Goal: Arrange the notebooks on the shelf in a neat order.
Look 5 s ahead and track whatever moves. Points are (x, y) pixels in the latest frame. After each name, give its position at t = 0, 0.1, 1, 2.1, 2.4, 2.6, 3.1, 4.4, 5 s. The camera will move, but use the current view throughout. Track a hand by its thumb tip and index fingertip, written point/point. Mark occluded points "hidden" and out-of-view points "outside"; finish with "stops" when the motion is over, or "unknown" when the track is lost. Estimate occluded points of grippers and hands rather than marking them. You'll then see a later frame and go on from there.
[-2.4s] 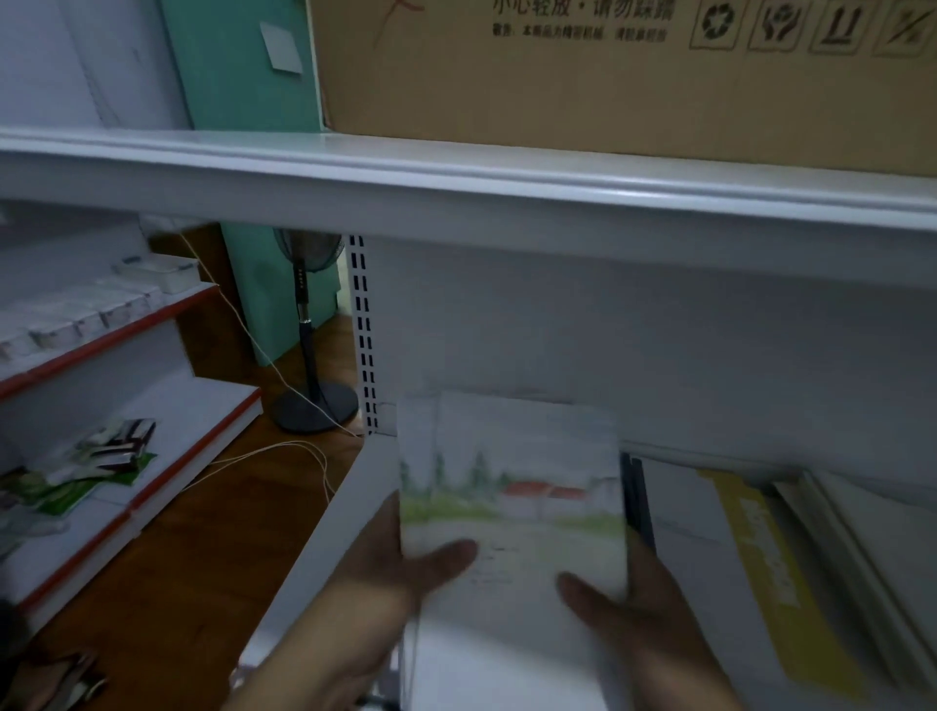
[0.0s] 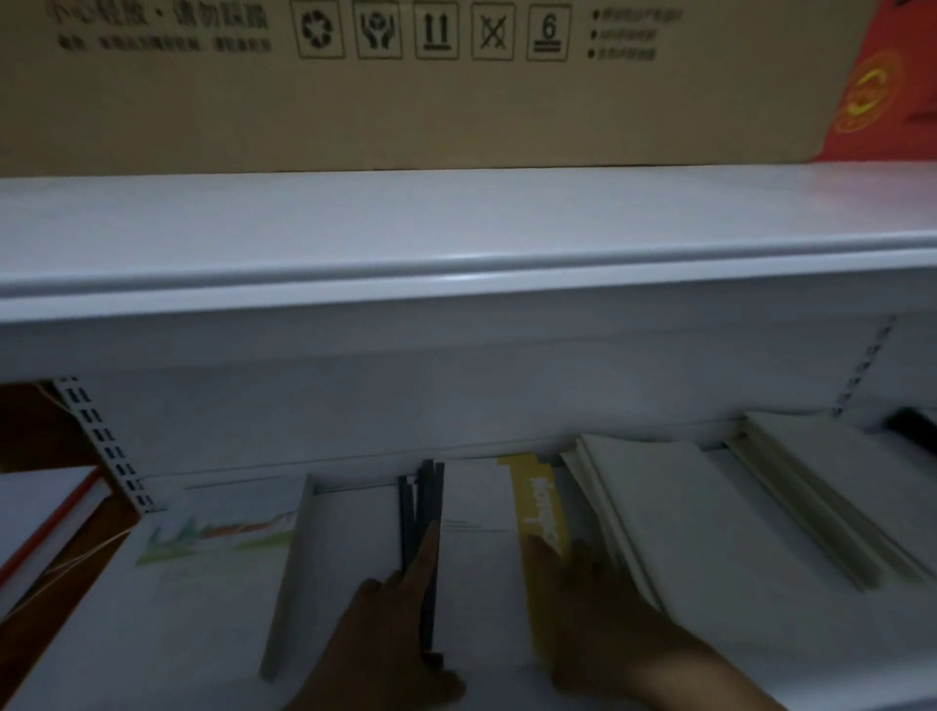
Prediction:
stack of yellow-striped notebooks: (486, 557) (482, 557) (469, 547) (426, 553) (412, 544) stops
stack of plain cream notebooks: (688, 528) (688, 528) (688, 528) (688, 528) (688, 528) (688, 528) (673, 519) (680, 513) (660, 518)
left hand: (474, 673)/(429, 510) (463, 657)/(424, 506) (436, 640)/(434, 495) (371, 625)/(342, 503) unknown

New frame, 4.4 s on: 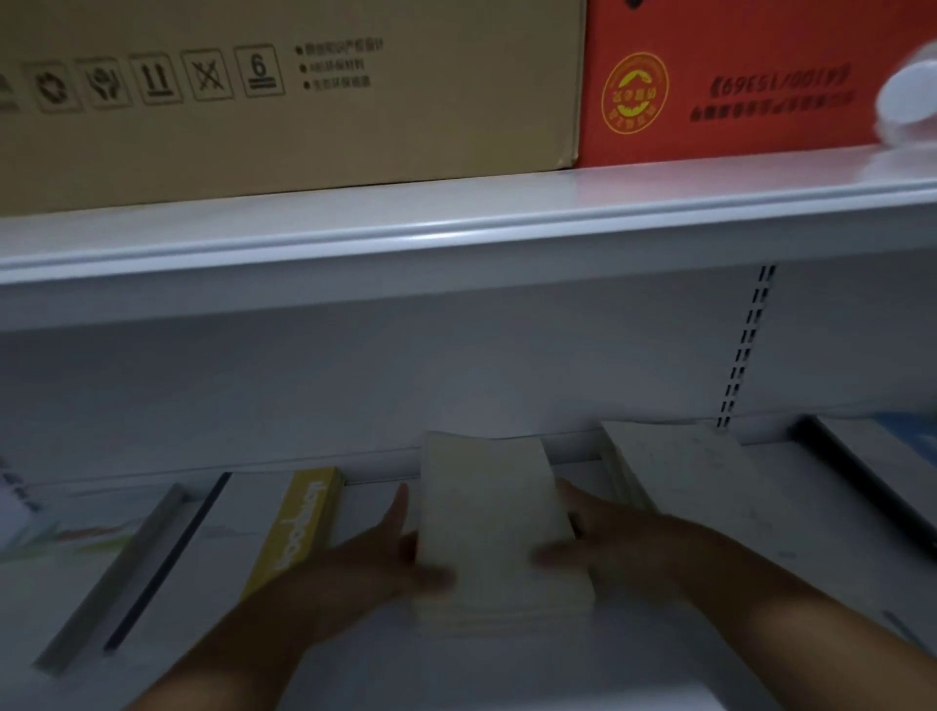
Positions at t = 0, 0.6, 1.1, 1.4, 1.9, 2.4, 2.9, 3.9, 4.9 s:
stack of plain cream notebooks: (498, 525) (498, 530) (470, 529) (478, 531) (478, 531) (439, 519) stops
stack of speckled cream notebooks: (703, 498) (703, 498) (703, 498) (703, 498) (703, 498) (701, 518) (677, 514) (686, 506) (685, 503)
left hand: (456, 576)/(411, 481) (461, 460)/(472, 469) (440, 469)/(448, 473) (411, 633)/(415, 482) (408, 619)/(414, 487) (767, 681)/(714, 496) (699, 599)/(638, 448) (673, 583)/(664, 453) (661, 476)/(653, 482)
right hand: (521, 566)/(531, 496) (529, 485)/(523, 482) (512, 503)/(502, 488) (555, 651)/(511, 505) (537, 618)/(489, 492) (737, 537)/(745, 428) (824, 639)/(755, 479) (820, 601)/(740, 472) (754, 494)/(727, 459)

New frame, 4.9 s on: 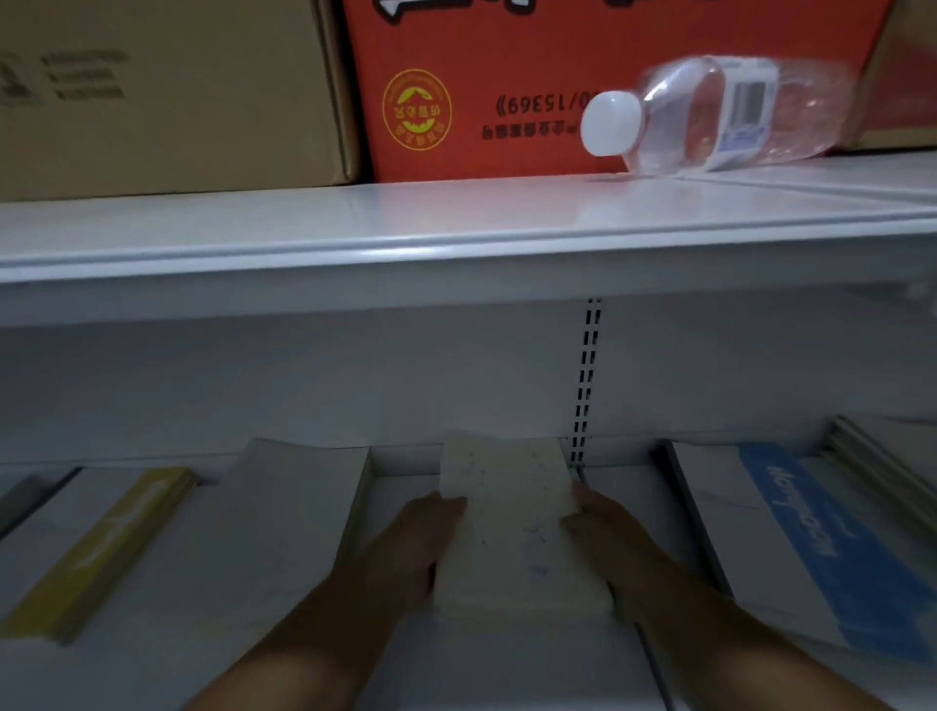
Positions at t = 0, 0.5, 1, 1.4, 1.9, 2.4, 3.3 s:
stack of speckled cream notebooks: (515, 523) (524, 527) (523, 527) (499, 526) (484, 515) stops
stack of blue-striped notebooks: (783, 540) (783, 540) (783, 540) (783, 540) (775, 524) (730, 538) (735, 519)
left hand: (466, 496)/(473, 501) (453, 463)/(462, 486) (464, 496)/(482, 510) (430, 530)/(437, 519) (470, 505)/(458, 460) (794, 634)/(724, 481) (767, 614)/(738, 462)
right hand: (568, 519)/(549, 482) (560, 488)/(543, 471) (571, 518)/(546, 492) (557, 538)/(523, 509) (688, 525)/(687, 456) (873, 659)/(820, 511) (882, 599)/(835, 467)

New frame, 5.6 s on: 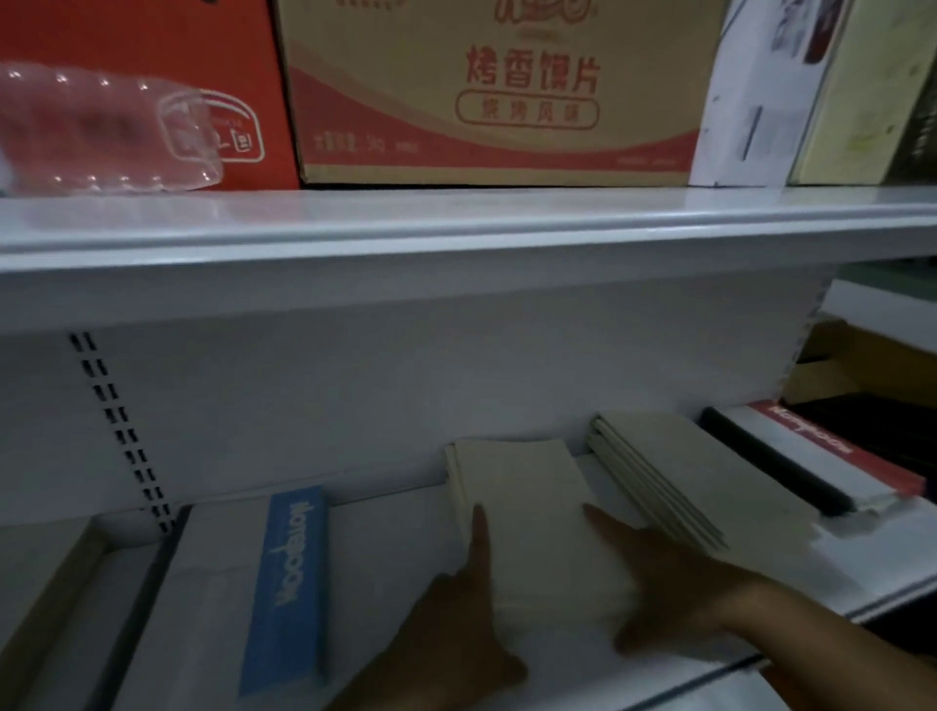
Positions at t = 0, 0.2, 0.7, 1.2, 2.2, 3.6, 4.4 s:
stack of plain cream notebooks: (537, 528) (544, 524) (480, 545) (462, 541) (458, 540) (501, 531) (501, 531)
left hand: (467, 695)/(439, 513) (529, 627)/(513, 492) (456, 646)/(440, 512) (425, 641)/(417, 498) (443, 653)/(408, 487) (529, 460)/(507, 427) (725, 558)/(688, 434)
right hand: (610, 650)/(586, 495) (607, 613)/(576, 478) (534, 633)/(504, 503) (535, 626)/(488, 495) (544, 628)/(490, 494) (631, 463)/(614, 397) (796, 550)/(722, 447)

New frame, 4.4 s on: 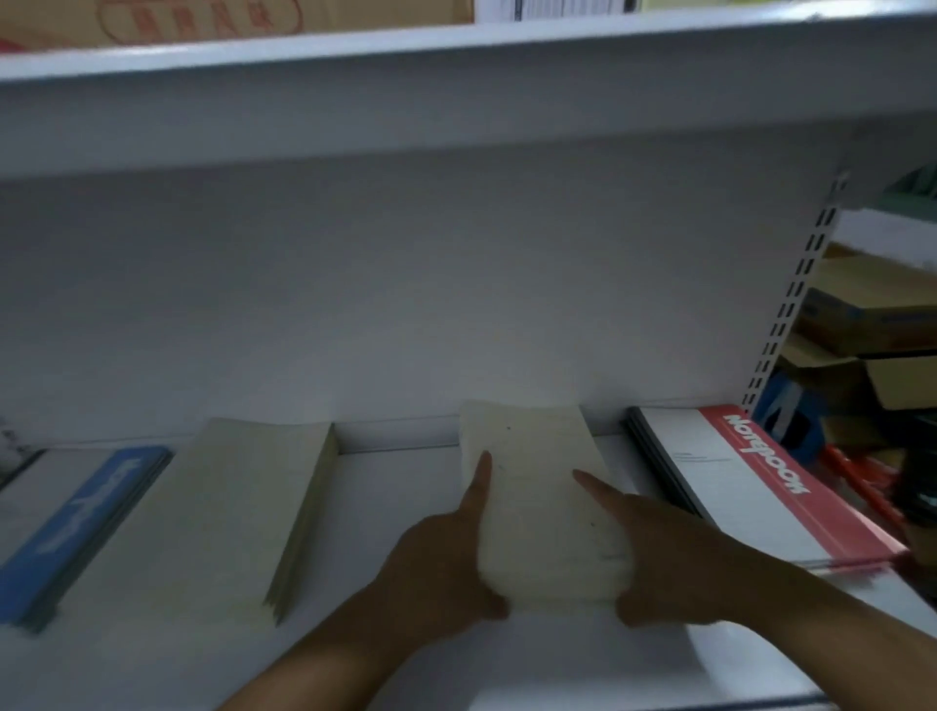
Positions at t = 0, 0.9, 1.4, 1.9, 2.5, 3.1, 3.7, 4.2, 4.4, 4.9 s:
stack of speckled cream notebooks: (542, 506) (467, 505) (469, 503) (470, 504) (469, 504) (460, 501) stops
stack of red-striped notebooks: (754, 484) (754, 484) (754, 484) (754, 484) (754, 484) (731, 494) (746, 488) (711, 492) (678, 491) (668, 491)
left hand: (510, 602)/(485, 442) (409, 604)/(412, 455) (411, 612)/(409, 445) (442, 622)/(402, 456) (413, 460)/(420, 458) (811, 676)/(677, 504) (790, 570)/(710, 443) (731, 531)/(685, 427) (684, 564)/(632, 424) (656, 576)/(623, 433)
right hand: (613, 614)/(569, 462) (532, 615)/(499, 465) (528, 616)/(511, 462) (531, 610)/(506, 469) (504, 502)/(490, 461) (809, 491)/(805, 493) (821, 495)/(807, 478) (775, 502)/(751, 496) (734, 516)/(717, 475) (761, 577)/(708, 470)

